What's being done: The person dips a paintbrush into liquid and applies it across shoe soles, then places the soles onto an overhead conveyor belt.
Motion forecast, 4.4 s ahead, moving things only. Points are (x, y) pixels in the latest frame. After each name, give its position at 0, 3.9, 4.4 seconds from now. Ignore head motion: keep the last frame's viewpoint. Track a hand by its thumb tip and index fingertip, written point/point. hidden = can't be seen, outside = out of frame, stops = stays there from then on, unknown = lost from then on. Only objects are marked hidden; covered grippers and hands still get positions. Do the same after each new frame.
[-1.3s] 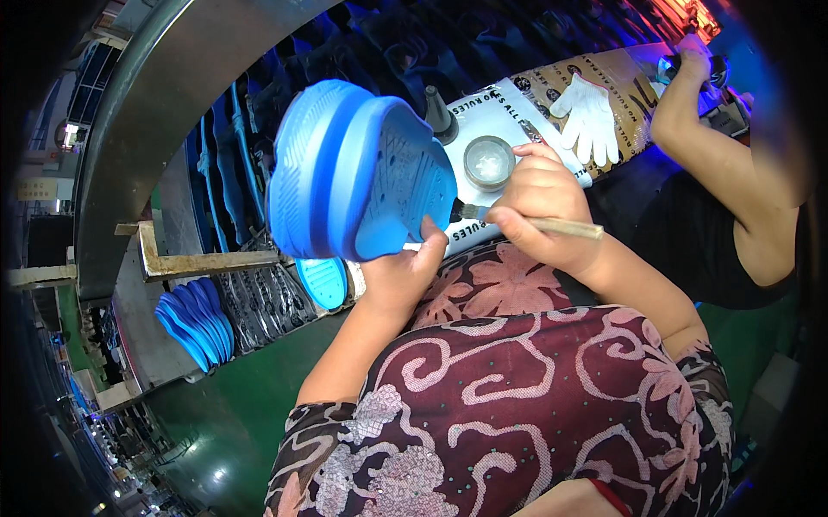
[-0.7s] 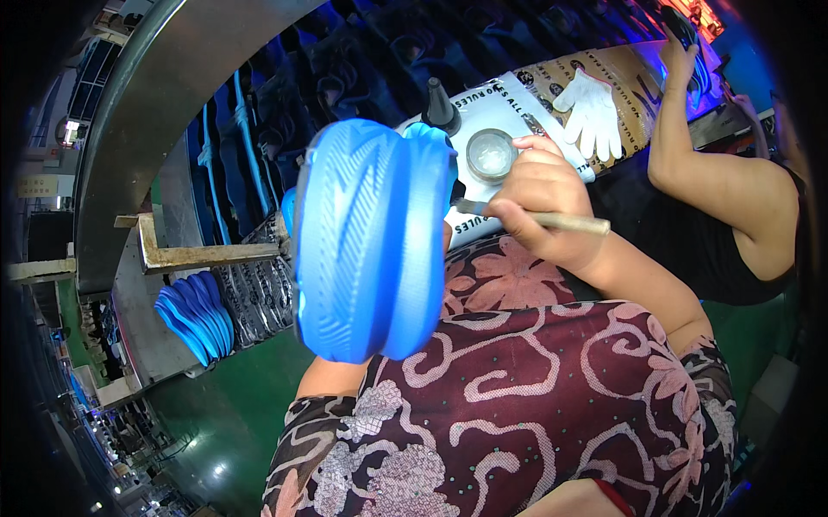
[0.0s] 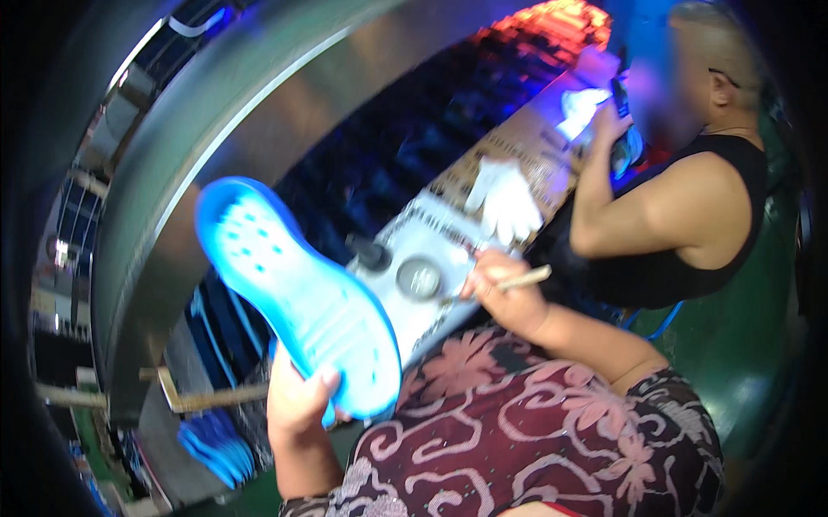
wooden-handled paintbrush: (498, 284) (509, 259) (508, 243)
right hand: (470, 280)/(471, 295) (511, 243)/(499, 257) (508, 225)/(503, 242)

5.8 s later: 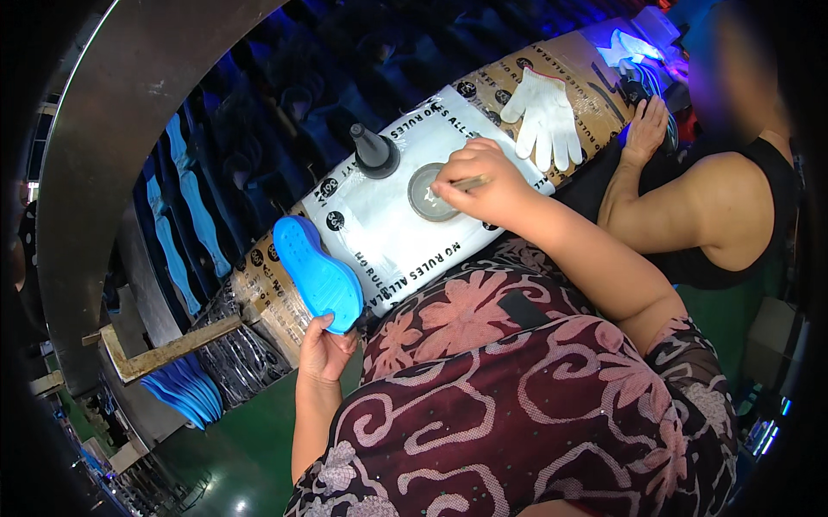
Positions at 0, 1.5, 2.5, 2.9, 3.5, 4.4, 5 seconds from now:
wooden-handled paintbrush: (459, 185) (488, 255) (486, 268) (497, 271) (566, 233) (593, 202) (375, 233)
blue shoe sole: (317, 274) (277, 216) (269, 272) (248, 272) (189, 223) hidden hidden
left hand: (328, 315)/(340, 304) (381, 264)/(367, 240) (381, 272)/(342, 231) (375, 278)/(348, 247) (341, 268)/(309, 229) (505, 74)/(504, 68) (208, 401)/(203, 405)
right hand: (440, 186)/(447, 186) (446, 256)/(461, 250) (437, 258)/(456, 262) (448, 262)/(463, 264) (540, 202)/(525, 232) (588, 174)/(567, 199) (331, 242)/(337, 257)

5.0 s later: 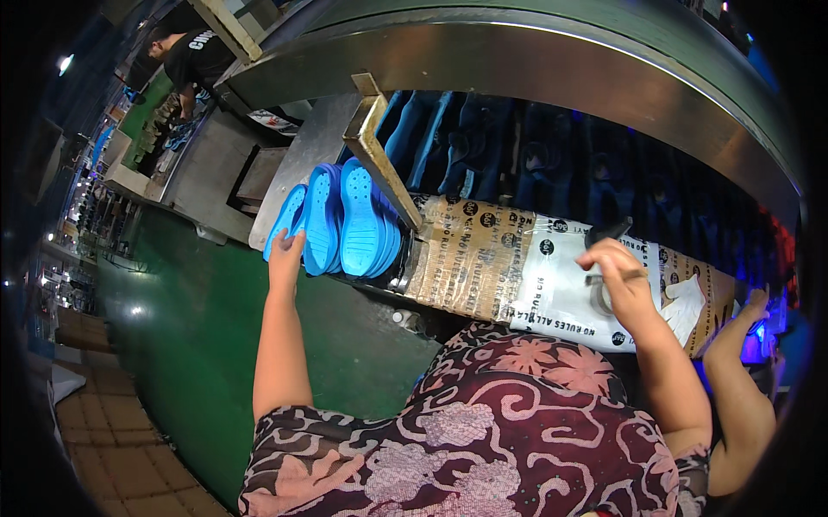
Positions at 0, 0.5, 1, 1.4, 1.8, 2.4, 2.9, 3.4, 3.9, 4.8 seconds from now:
wooden-handled paintbrush: (624, 274) (428, 248) (428, 252) (481, 277) (633, 297) (633, 297) (642, 301) (672, 318) (642, 328) (643, 330)
stack of blue shoe soles: (349, 220) (354, 213) (368, 253) (430, 289) (484, 248) (498, 257) stops
blue shoe sole: (361, 217) (370, 217) (387, 254) (442, 282) (489, 252) (485, 247) (483, 255) (541, 202) (551, 194) (533, 231)
left hand: (304, 234)/(285, 231) (332, 205)/(336, 208) (336, 266)/(345, 259) (402, 322)/(397, 308) (442, 235)/(444, 228) (457, 271)/(454, 257) (467, 281)/(468, 268) (567, 279)/(558, 248) (580, 283)/(582, 268) (578, 291)/(597, 249)
right hand: (602, 255)/(585, 265) (431, 254)/(419, 228) (431, 267)/(426, 250) (493, 288)/(485, 276) (647, 267)/(632, 255) (629, 285)/(626, 293) (637, 288)/(632, 299) (687, 303)/(667, 306) (635, 312)/(632, 317) (631, 316)/(632, 320)

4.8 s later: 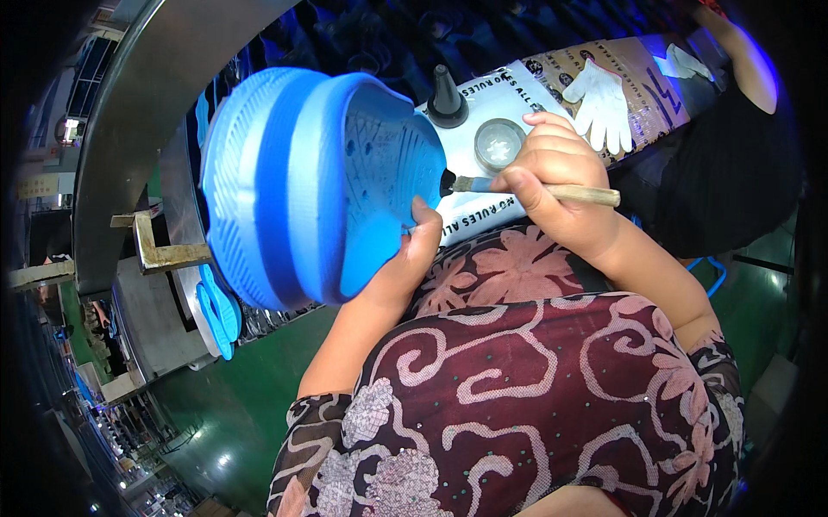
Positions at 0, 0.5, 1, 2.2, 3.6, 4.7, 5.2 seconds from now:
wooden-handled paintbrush: (533, 189) (533, 199) (577, 183) (581, 167) (565, 197) (566, 198) (550, 199)
blue shoe sole: (330, 187) (354, 240) (282, 222) hidden hidden hidden hidden
blue shoe sole: hidden hidden hidden (351, 214) (357, 120) (353, 129) (358, 115)
left hand: (421, 204)/(391, 150) (421, 214)/(399, 174) (401, 198)/(367, 150) (267, 241)/(258, 238) (436, 201)/(422, 180) (443, 196)/(425, 166) (439, 199)/(432, 187)
right hand: (499, 186)/(510, 185) (492, 194)/(506, 195) (541, 167)/(554, 176) (577, 146)/(562, 166) (535, 184)/(539, 192) (539, 185)/(537, 194) (521, 187)/(532, 191)

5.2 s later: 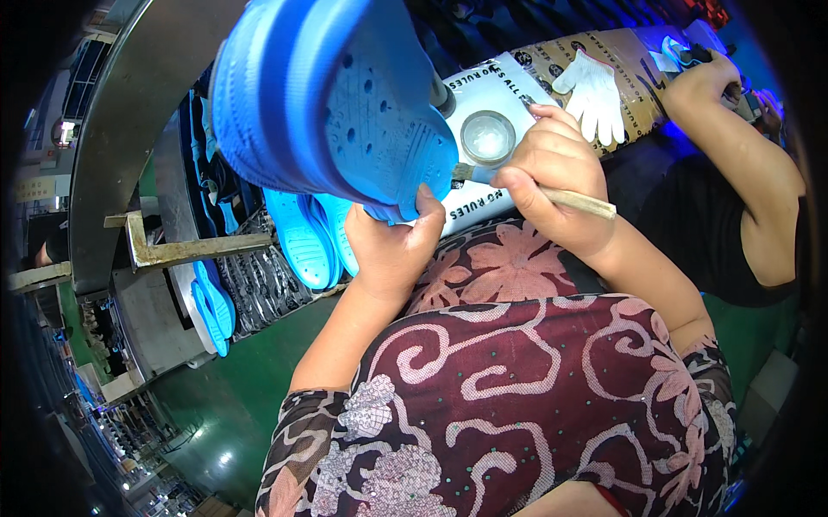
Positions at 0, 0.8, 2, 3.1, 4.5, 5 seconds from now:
wooden-handled paintbrush: (533, 190) (654, 178) (592, 146) (589, 154) (593, 134) (532, 122)
blue shoe sole: hidden hidden hidden hidden (355, 197) (344, 214)
right hand: (502, 178)/(515, 182) (646, 148)/(631, 166) (596, 122)/(573, 139) (597, 129)/(573, 147) (609, 115)/(594, 130) (510, 110)/(515, 128)

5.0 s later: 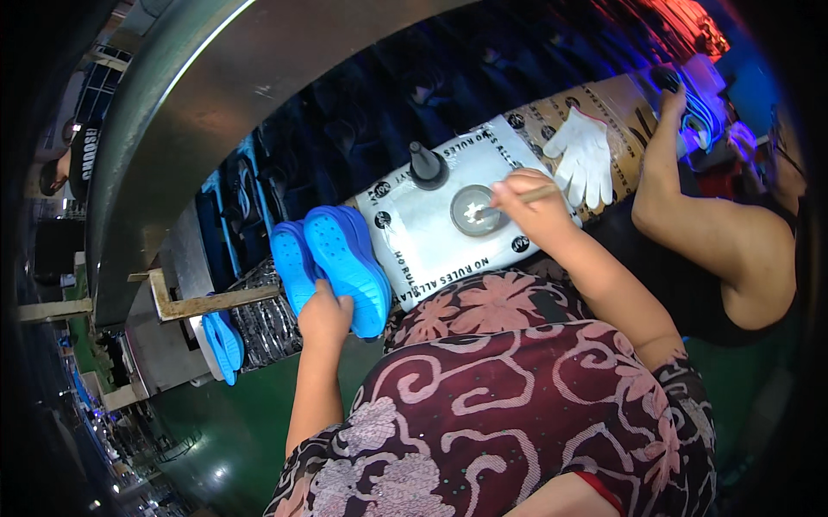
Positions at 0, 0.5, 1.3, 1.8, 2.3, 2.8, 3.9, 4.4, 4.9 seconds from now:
wooden-handled paintbrush: (517, 200) (520, 199) (533, 221) (507, 259) (492, 276) (501, 271) (585, 243) (605, 239) (573, 240)
blue shoe sole: (347, 269) (345, 268) (343, 204) (346, 200) (335, 209) (326, 225) (291, 198) hidden hidden
left hand: (342, 299)/(325, 290) (351, 296)/(358, 277) (396, 255)/(365, 230) (406, 261)/(377, 236) (404, 261)/(386, 243) (400, 261)/(378, 236) (382, 258)/(349, 206) unknown
right hand: (497, 191)/(502, 204) (498, 188)/(506, 200) (529, 188)/(515, 215) (476, 250)/(485, 256) (464, 273)/(477, 268) (470, 270)/(480, 268) (557, 222)/(543, 237) (601, 220)/(587, 232) (567, 222)/(549, 236)

